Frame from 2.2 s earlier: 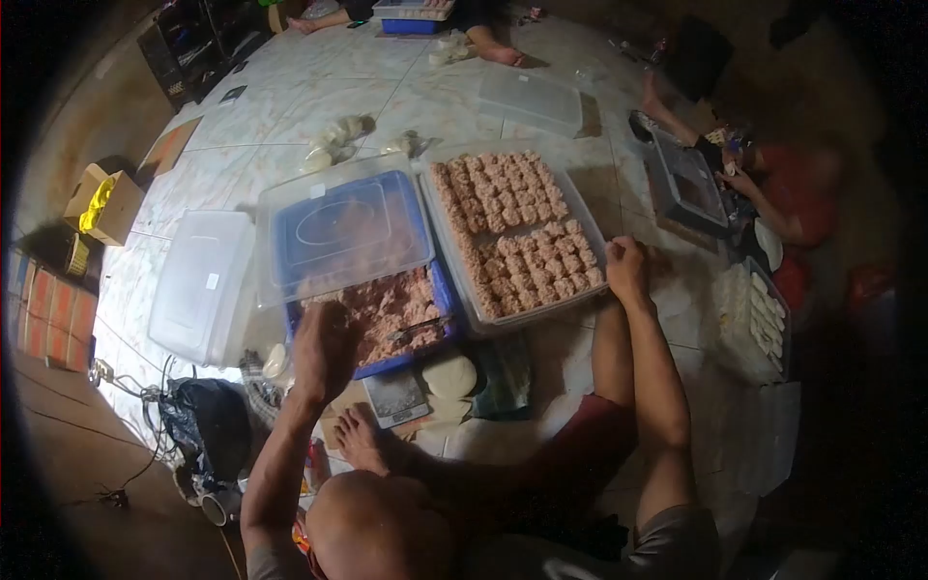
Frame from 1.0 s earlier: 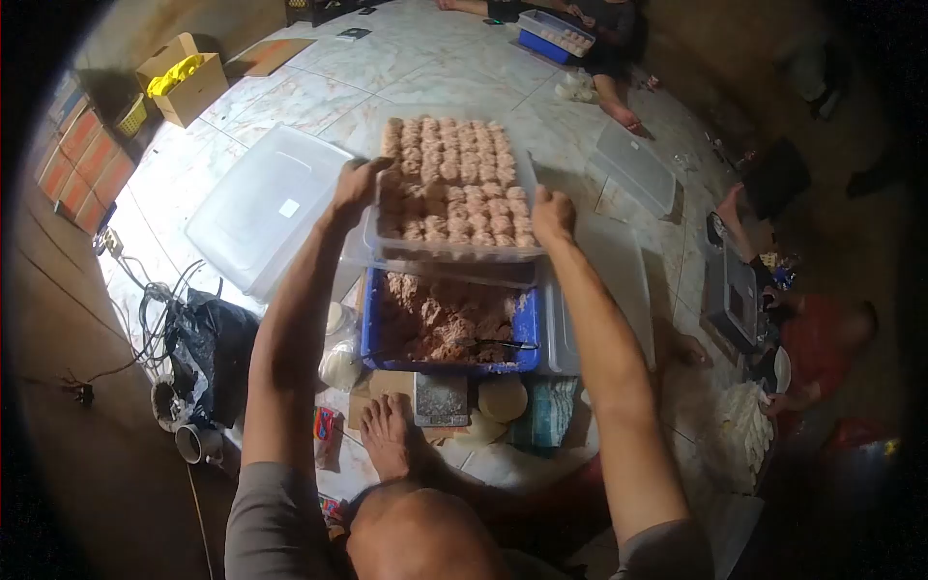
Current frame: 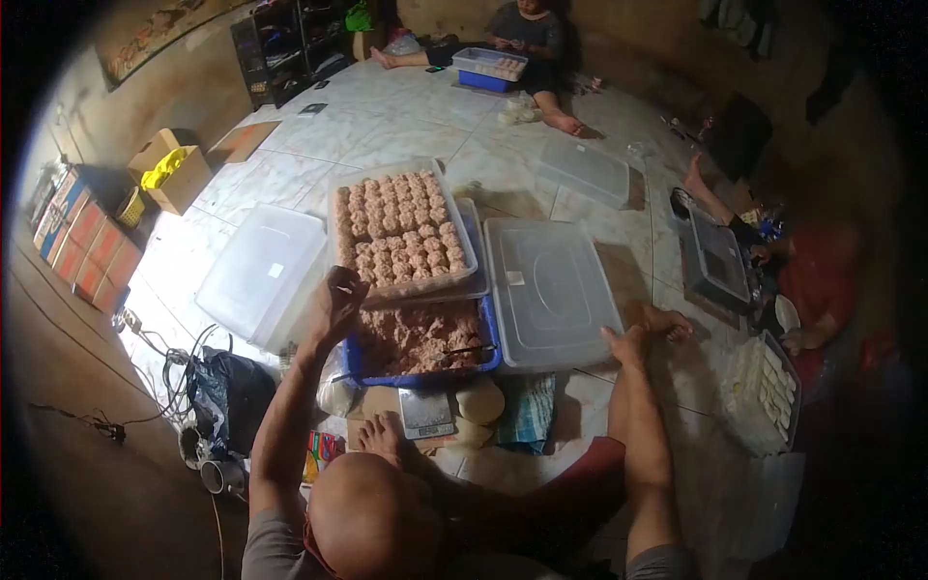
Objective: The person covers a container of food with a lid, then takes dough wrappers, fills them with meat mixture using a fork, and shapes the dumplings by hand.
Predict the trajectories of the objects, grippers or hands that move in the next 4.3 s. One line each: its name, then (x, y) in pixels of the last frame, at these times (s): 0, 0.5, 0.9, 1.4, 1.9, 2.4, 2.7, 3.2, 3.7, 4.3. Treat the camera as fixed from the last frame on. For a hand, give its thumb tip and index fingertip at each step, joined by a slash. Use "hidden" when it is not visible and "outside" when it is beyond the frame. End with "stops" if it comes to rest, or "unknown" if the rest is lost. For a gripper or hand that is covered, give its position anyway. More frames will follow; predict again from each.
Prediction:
clear plastic lid with white label: (551, 290) (560, 180) (395, 196) (391, 227) (395, 226) (394, 226) (398, 223) (399, 222) (405, 228) (402, 238)
left hand: (363, 283)/(355, 281) (341, 275)/(346, 288) (330, 232)/(339, 238) (337, 269)/(327, 269) (337, 265)/(329, 271) (336, 269)/(328, 274) (340, 267)/(332, 273) (345, 247)/(345, 265) (337, 236)/(329, 247) (309, 226)/(305, 221)
right hand: (604, 327)/(634, 324) (653, 219)/(644, 233) (473, 214)/(477, 235) (467, 239)/(475, 239) (466, 239)/(474, 250) (463, 243)/(473, 254) (465, 249)/(478, 253) (435, 255)/(451, 258) (466, 245)/(464, 257) (468, 245)/(473, 252)

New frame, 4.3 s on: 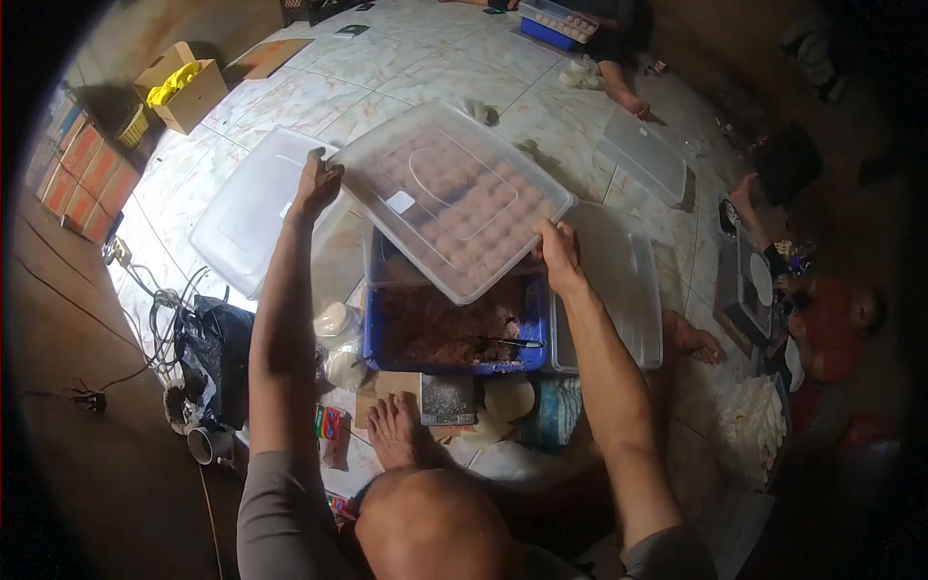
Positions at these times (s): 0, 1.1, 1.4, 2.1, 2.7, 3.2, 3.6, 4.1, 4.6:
clear plastic container of dumplings: (454, 203) (476, 211) (463, 208) (477, 206) (488, 214) (484, 238) stops
clear plastic lid with white label: (452, 196) (470, 201) (462, 196) (473, 195) (485, 200) (479, 217) stops
empty clear plastic container: (606, 289) (606, 289) (606, 289) (606, 289) (606, 289) (609, 287) (612, 292) (695, 279) (541, 157)
left hand: (338, 163)/(333, 156) (352, 207)/(372, 223) (360, 218)/(360, 221) (373, 208)/(377, 213) (373, 204)/(356, 223) (371, 210)/(352, 223) (358, 200)/(346, 226) (356, 215)/(343, 239) (354, 243)/(346, 255)
right hand: (536, 224)/(538, 233) (561, 211)/(560, 227) (556, 200)/(562, 222) (566, 206)/(560, 213) (605, 386)/(626, 371) (618, 357)/(624, 355) (637, 344)/(627, 351) (707, 361)/(696, 368) (645, 223)/(636, 229)

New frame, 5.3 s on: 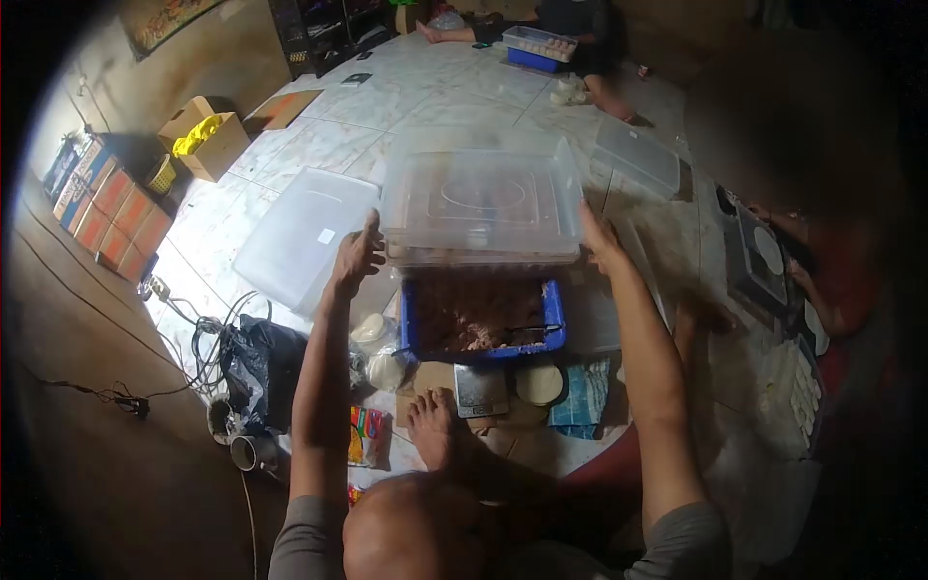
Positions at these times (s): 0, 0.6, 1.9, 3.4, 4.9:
left hand: (374, 212)/(381, 241) (389, 224)/(389, 242) (396, 229)/(392, 219) (374, 339)/(373, 347) (394, 341)/(390, 340)
right hand: (586, 193)/(588, 207) (577, 207)/(576, 226) (570, 185)/(573, 177) (562, 326)/(556, 322) (551, 335)/(545, 324)

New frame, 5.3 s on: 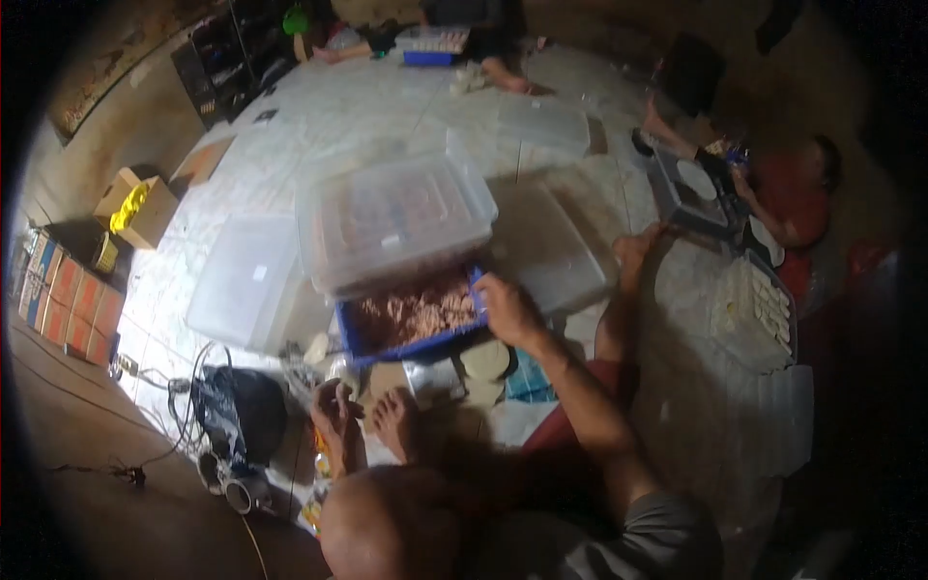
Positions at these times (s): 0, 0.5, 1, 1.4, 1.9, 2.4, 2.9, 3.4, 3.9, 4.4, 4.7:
metal fork: (476, 302) (458, 310) (458, 310) (458, 310) (435, 297) (443, 311) (442, 310) (448, 331) (433, 370) (429, 320) (405, 317)
round dough wrapper (dumpling): hidden hidden hidden hidden (461, 366) (460, 398) (450, 397) (421, 334) (410, 360) (405, 401) (410, 399)
left hand: (342, 385)/(344, 383) (408, 362)/(401, 352) (453, 398)/(452, 393) (470, 377)/(480, 353) (463, 369)/(465, 358) (464, 389)/(467, 386) (443, 376)/(450, 381) (357, 315)/(418, 299) (360, 334)/(420, 319) (382, 369)/(419, 378) (376, 368)/(419, 372)
right hand: (487, 295)/(480, 287) (501, 331)/(497, 334) (497, 375)/(487, 349) (502, 355)/(501, 342) (454, 295)/(453, 295) (444, 305)/(443, 306) (458, 298)/(456, 298) (464, 343)/(453, 331) (458, 376)/(451, 375) (449, 317)/(445, 315) (421, 304)/(419, 305)

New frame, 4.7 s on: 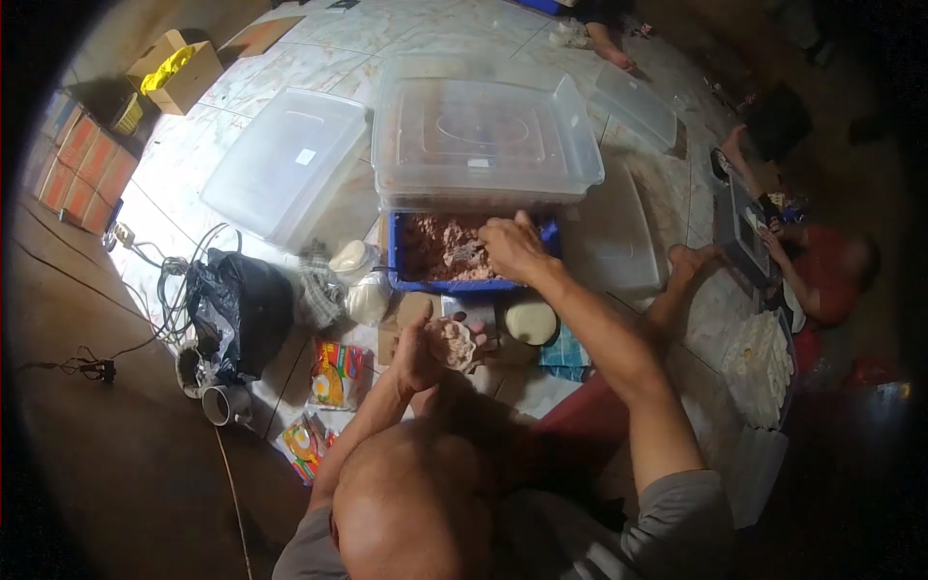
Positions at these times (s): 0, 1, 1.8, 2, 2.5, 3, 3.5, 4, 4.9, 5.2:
metal fork: (468, 251) (544, 311) (520, 316) (510, 341) (509, 345) (516, 348) (514, 320) (515, 317) (508, 318) (510, 311)
round dough wrapper (dumpling): (452, 344) (514, 340) (478, 305) (475, 303) (494, 316) (497, 319) (488, 290) (481, 292) stops
left hand: (424, 299)/(469, 317) (507, 288)/(530, 305) (497, 318)/(487, 295) (511, 322)/(490, 294) (509, 307)/(498, 293) (529, 346)/(510, 314) (524, 312)/(497, 285) (489, 302)/(477, 292) (483, 311)/(481, 287) (500, 308)/(491, 290)
right hand: (493, 243)/(488, 243) (530, 331)/(533, 328) (540, 336)/(534, 328) (517, 353)/(508, 348) (514, 348)/(506, 338) (519, 349)/(512, 345) (523, 333)/(522, 327) (533, 328)/(529, 323) (540, 334)/(537, 327) (536, 336)/(533, 326)

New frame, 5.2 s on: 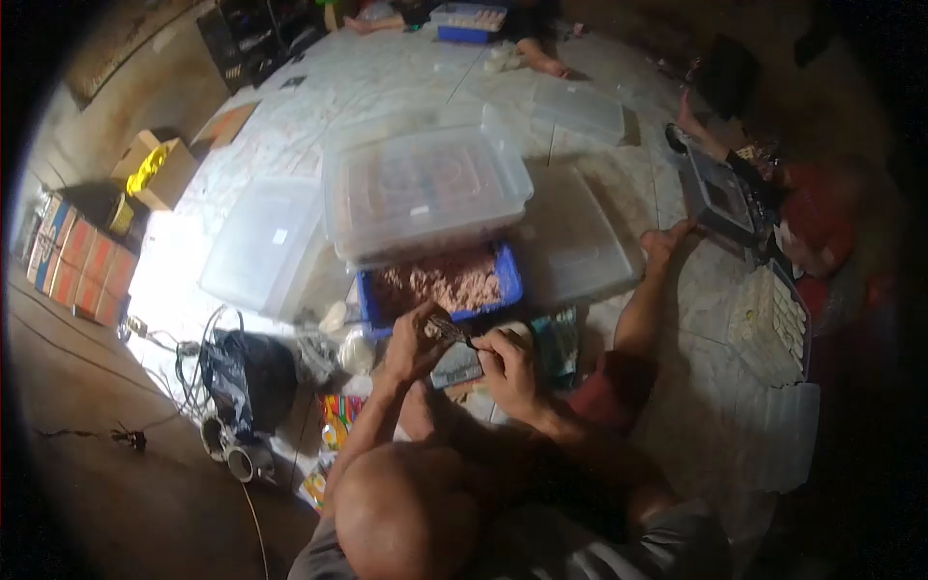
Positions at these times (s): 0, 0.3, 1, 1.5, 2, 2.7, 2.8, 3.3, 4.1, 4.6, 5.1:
metal fork: (455, 335) (528, 312) (602, 322) (575, 318) (502, 274) (471, 292) (478, 282) (481, 288) (484, 272) (498, 280) (457, 300)
round dough wrapper (dumpling): (432, 329) (462, 297) (506, 184) (508, 194) stops
round dough wrapper: hidden hidden (500, 372) (500, 372) (500, 372) (500, 372) (500, 372) (498, 371) (488, 346) (448, 318) (437, 287)
left hand: (457, 334)/(446, 320) (488, 323)/(488, 281) (516, 176)/(512, 178) (502, 193)/(513, 182) (451, 332)/(449, 328) (488, 399)/(492, 388) (492, 398)/(491, 389) (495, 397)/(500, 387) (491, 354)/(496, 349) (450, 311)/(456, 308) (371, 287)/(439, 269)
right hand: (486, 352)/(482, 343) (543, 334)/(542, 322) (618, 344)/(614, 339) (593, 339)/(588, 337) (533, 276)/(530, 276) (490, 284)/(487, 285) (493, 281)/(488, 282) (489, 288)/(488, 287) (494, 281)/(492, 275) (509, 290)/(506, 285) (472, 318)/(466, 310)

